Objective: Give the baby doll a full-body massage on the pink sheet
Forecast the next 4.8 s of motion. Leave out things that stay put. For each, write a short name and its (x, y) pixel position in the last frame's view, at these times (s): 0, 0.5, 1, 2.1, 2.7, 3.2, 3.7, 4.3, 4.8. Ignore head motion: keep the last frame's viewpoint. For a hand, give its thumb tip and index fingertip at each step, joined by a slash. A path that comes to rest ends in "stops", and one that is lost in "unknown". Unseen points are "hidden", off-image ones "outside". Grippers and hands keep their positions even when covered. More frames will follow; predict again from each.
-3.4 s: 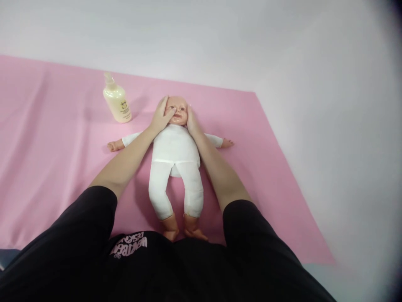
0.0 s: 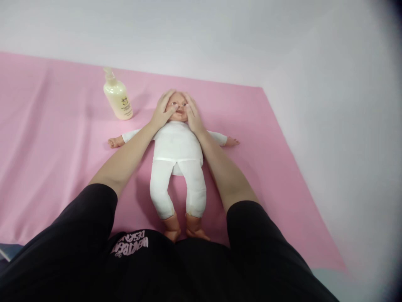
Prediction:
left hand: (178, 105)/(178, 92) (174, 106)/(173, 92) (165, 99)/(169, 97) (173, 108)/(171, 93) (173, 108)/(171, 92) (174, 107)/(173, 92) (174, 107)/(173, 92) (179, 114)/(175, 93) (164, 98)/(165, 97)
right hand: (186, 104)/(180, 93) (184, 104)/(183, 95) (190, 100)/(181, 102) (189, 103)/(184, 95) (189, 99)/(182, 101) (178, 108)/(184, 93) (188, 100)/(180, 102) (187, 103)/(186, 94) unknown

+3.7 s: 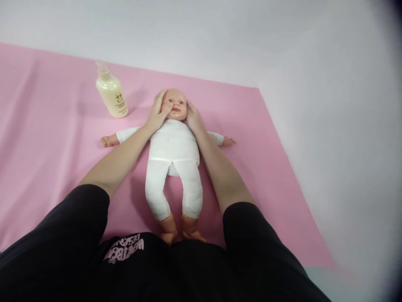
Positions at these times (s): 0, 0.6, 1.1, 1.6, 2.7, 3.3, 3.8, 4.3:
left hand: (170, 105)/(169, 90) (176, 112)/(172, 90) (160, 96)/(162, 95) (160, 98)/(161, 94) (163, 100)/(165, 91) (173, 113)/(168, 91) (168, 103)/(167, 91) (173, 110)/(168, 91)
right hand: (185, 99)/(177, 100) (184, 101)/(183, 92) unknown

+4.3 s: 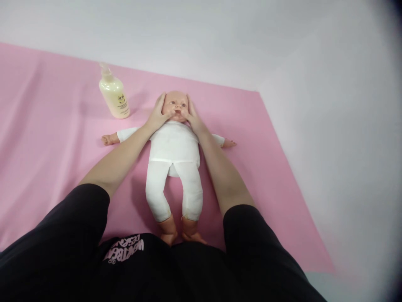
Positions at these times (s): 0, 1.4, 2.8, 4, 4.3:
left hand: (174, 112)/(170, 93) (177, 118)/(168, 90) (175, 123)/(168, 89) unknown

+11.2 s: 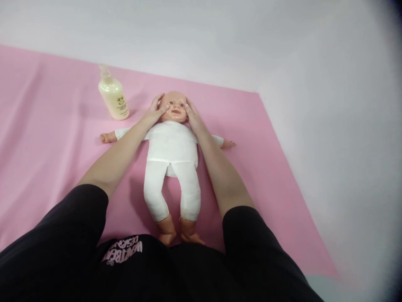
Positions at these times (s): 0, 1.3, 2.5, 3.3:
left hand: (170, 106)/(167, 93) (175, 123)/(166, 91) stops
right hand: (182, 102)/(179, 95) (172, 123)/(185, 95) stops

